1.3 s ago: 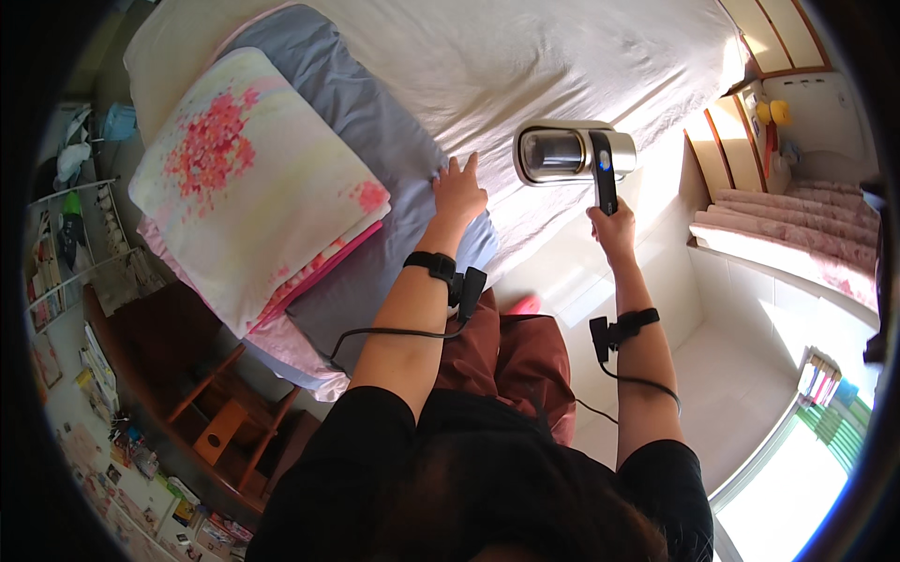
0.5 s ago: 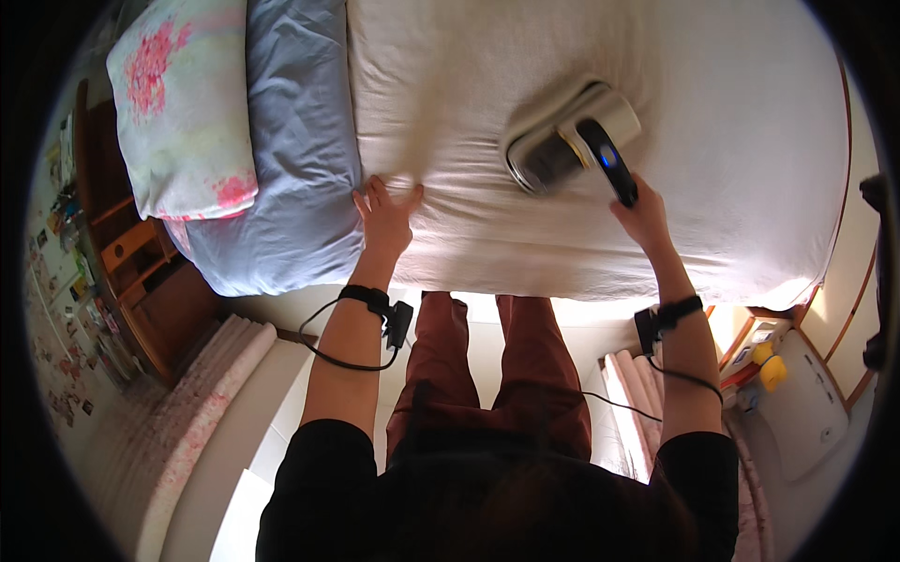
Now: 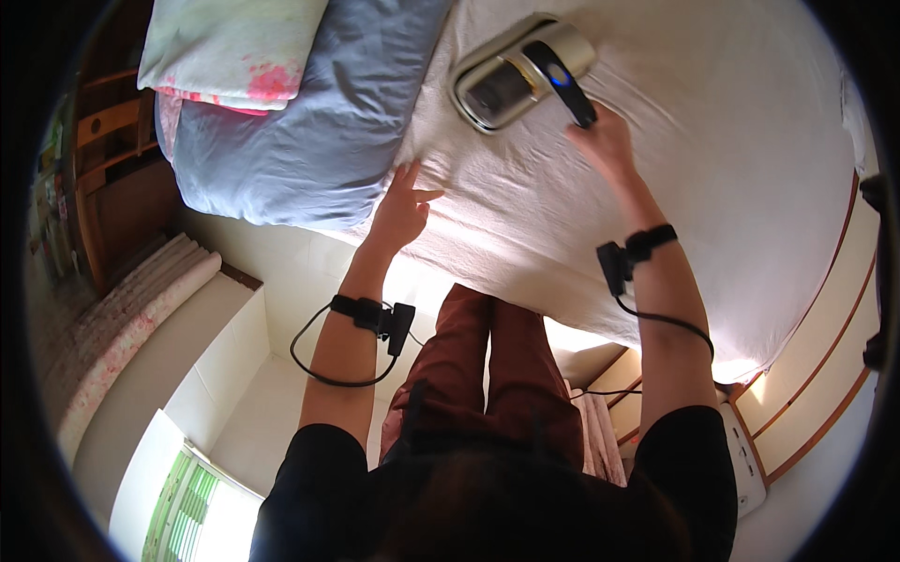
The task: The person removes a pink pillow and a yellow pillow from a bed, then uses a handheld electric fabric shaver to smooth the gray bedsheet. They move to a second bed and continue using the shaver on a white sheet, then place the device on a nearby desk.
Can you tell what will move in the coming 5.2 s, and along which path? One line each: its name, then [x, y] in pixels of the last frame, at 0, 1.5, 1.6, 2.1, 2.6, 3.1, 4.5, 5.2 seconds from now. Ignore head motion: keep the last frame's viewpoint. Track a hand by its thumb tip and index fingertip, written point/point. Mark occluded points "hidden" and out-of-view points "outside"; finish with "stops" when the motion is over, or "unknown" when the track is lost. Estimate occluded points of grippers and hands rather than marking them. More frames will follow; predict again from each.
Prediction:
silver handheld vacuum with black handle: [526, 76] outside outside [723, 46] [621, 111] [600, 226] [763, 78] [705, 90]
left hand: [416, 199]/[438, 180] [464, 152]/[444, 123] [436, 167]/[429, 138] [404, 157]/[386, 138] [422, 110]/[404, 88] [450, 89]/[407, 50] [529, 184]/[514, 162] [556, 112]/[552, 61]
right hand: [571, 133]/[579, 125] outside/[624, 6] [610, 11]/[618, 21] [710, 87]/[712, 97] [617, 182]/[622, 184] [599, 283]/[609, 279] [757, 117]/[756, 122] [691, 153]/[694, 152]

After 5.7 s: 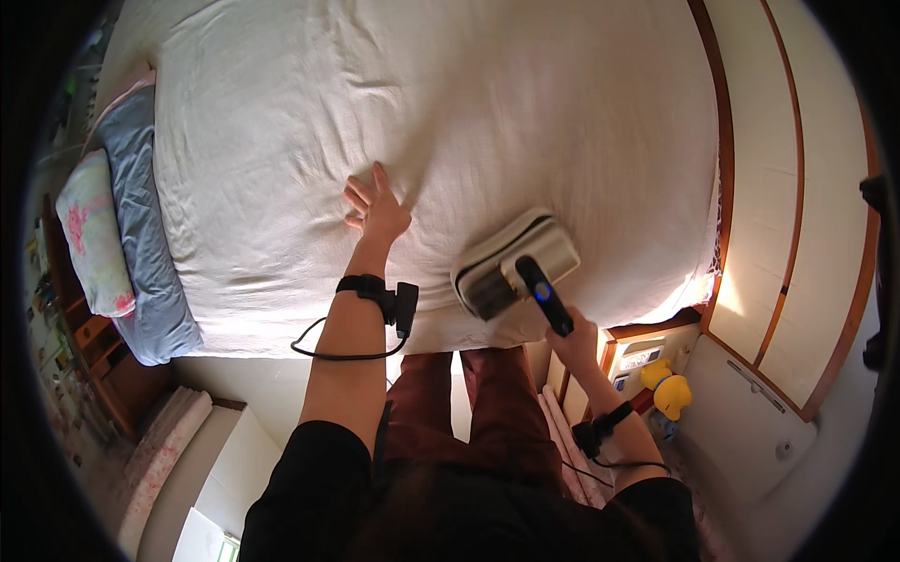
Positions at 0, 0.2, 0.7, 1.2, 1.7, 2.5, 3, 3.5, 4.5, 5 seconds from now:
silver handheld vacuum with black handle: [517, 267] [541, 94] [608, 274] [576, 89] [578, 5] [630, 126] [606, 243] [486, 209] [627, 209] [622, 218]
left hand: [401, 208]/[371, 168] [404, 205]/[373, 164] [441, 166]/[404, 124] [458, 111]/[417, 72] [458, 142]/[421, 110] [448, 98]/[407, 49] [464, 266]/[480, 225] [440, 305]/[443, 285] [413, 324]/[411, 301] [430, 291]/[432, 262]
right hand: [551, 322]/[560, 309] [558, 173]/[568, 168] [627, 325]/[635, 315] [593, 153]/[600, 155] [597, 55]/[604, 59] [624, 197]/[632, 201] [603, 306]/[609, 306] [534, 254]/[540, 245] [639, 258]/[644, 257] [641, 235]/[620, 246]

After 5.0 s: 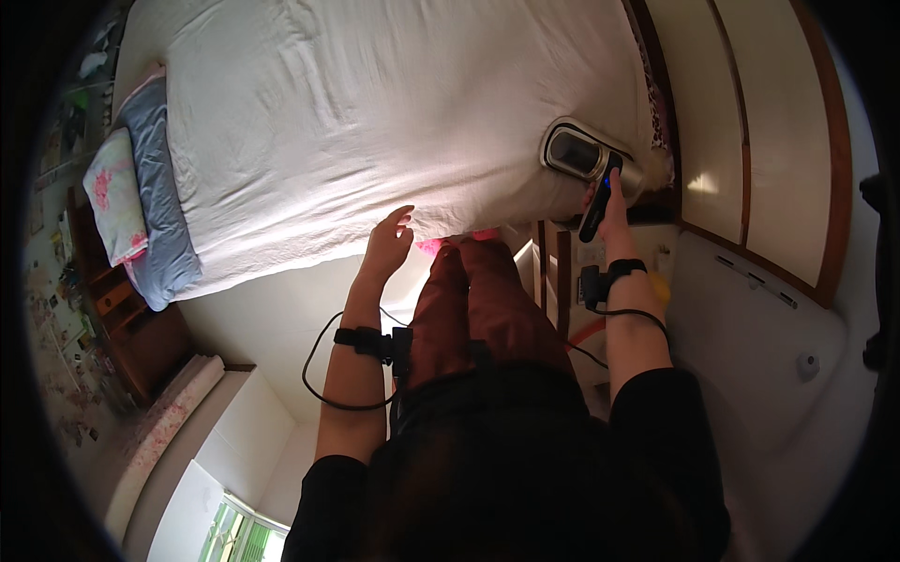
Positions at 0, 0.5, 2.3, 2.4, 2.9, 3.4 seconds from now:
silver handheld vacuum with black handle: [593, 160] [534, 115] [157, 341] [153, 338] [162, 359] [170, 347]
left hand: [407, 231]/[410, 206] [354, 262]/[348, 238] [178, 335]/[178, 341] [170, 336]/[169, 339] [169, 352]/[171, 355] [175, 341]/[176, 342]
right hand: [614, 174]/[596, 189] [563, 129]/[559, 165] [172, 354]/[169, 352] [164, 346]/[158, 345] [149, 274]/[149, 270] [128, 286]/[128, 283]

